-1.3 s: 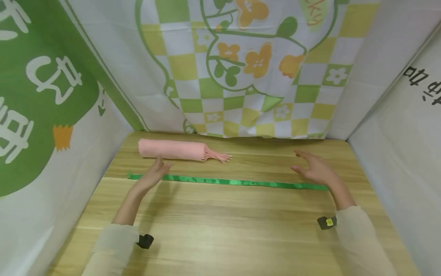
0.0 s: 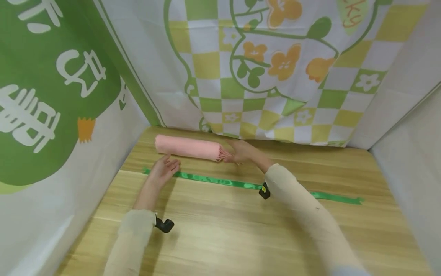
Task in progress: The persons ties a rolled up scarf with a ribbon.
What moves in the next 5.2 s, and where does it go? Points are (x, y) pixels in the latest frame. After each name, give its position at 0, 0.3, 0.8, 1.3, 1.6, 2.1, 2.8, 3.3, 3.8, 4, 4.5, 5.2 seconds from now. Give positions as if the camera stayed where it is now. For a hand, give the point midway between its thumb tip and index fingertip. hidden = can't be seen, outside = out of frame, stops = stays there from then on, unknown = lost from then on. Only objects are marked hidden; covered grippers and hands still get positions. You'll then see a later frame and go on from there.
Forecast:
rolled pink scarf: (191, 148) (189, 147) (186, 148) (185, 148) (183, 145) (176, 144) (171, 147) (173, 147) (178, 148) (184, 150) (208, 155) (244, 168)
left hand: (164, 157) (168, 155) (174, 153) (174, 154) (172, 149) (168, 145) (156, 143) (149, 136) (155, 134) (162, 133) (193, 128) (236, 137)
right hand: (218, 150) (205, 151) (202, 150) (203, 149) (203, 149) (200, 150) (194, 154) (193, 155) (199, 177) (205, 183) (215, 199) (235, 213)

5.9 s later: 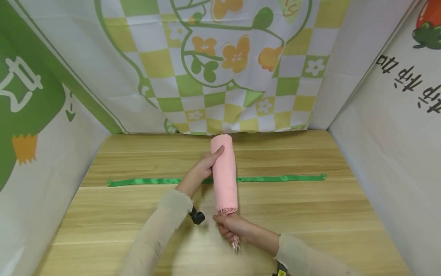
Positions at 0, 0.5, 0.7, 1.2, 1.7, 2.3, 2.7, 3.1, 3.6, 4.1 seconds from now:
green satin ribbon: (209, 181) (209, 181) (209, 181) (209, 181) (209, 181) (209, 181) (195, 178) (196, 175) (198, 175) (204, 180)
left hand: (218, 150) (221, 155) (220, 155) (216, 156) (212, 158) (190, 177) (194, 181) (196, 180) (198, 175) (199, 180)
right hand: (212, 218) (214, 219) (213, 218) (209, 218) (208, 221) (235, 208) (236, 178) (237, 179) (240, 173) (233, 171)

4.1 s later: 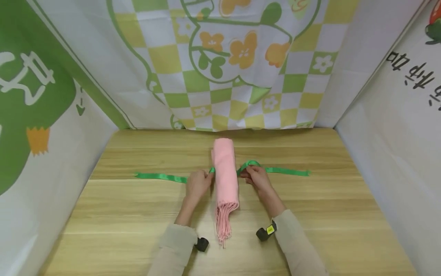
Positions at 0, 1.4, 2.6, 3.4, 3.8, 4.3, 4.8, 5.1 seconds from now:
green satin ribbon: (212, 171) (240, 168) (241, 165) (233, 157) (228, 156) stops
left hand: (204, 176) (208, 168) (204, 160) (217, 159) (218, 158) stops
right hand: (238, 167) (238, 161) (239, 157) (227, 157) (224, 157) stops

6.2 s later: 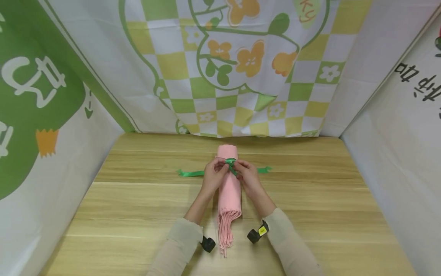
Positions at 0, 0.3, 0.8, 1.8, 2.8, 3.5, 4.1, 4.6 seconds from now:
left hand: (222, 163) (221, 163) (224, 165) (198, 158) (206, 172) (211, 171) (212, 170) (210, 167)
right hand: (227, 162) (230, 161) (225, 163) (253, 153) (250, 169) (236, 165) (239, 162) (239, 162)

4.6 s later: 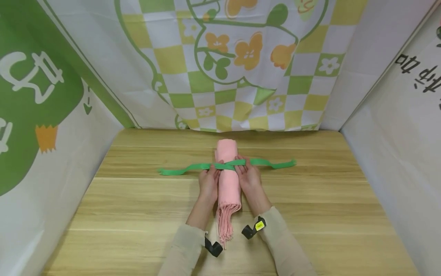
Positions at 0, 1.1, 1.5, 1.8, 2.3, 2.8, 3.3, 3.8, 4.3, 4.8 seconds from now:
green satin ribbon: (228, 166) (229, 167) (229, 171) (229, 171) (230, 161) stops
left hand: (210, 162) (208, 157) (216, 157) (221, 159) (224, 160) (224, 163) (224, 162) (223, 162) (223, 162) (221, 159)
right hand: (239, 157) (242, 153) (232, 155) (228, 153) (225, 151) (222, 155) (222, 155) (225, 158) (228, 154) (228, 160)

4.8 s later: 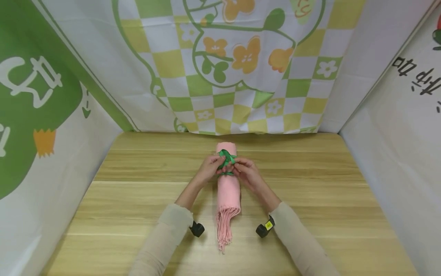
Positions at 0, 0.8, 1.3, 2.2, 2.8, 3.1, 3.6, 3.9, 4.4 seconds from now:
green satin ribbon: (228, 161) (230, 163) (227, 163) (228, 164) (229, 162) (230, 162) (229, 167) (228, 170) (229, 172)
left hand: (220, 162) (218, 162) (218, 162) (220, 162) (219, 163) (217, 159) (212, 163) (211, 165) (212, 167)
right hand: (227, 163) (225, 163) (223, 161) (227, 155) (229, 152) (231, 154) (233, 158) (232, 163) (235, 164)

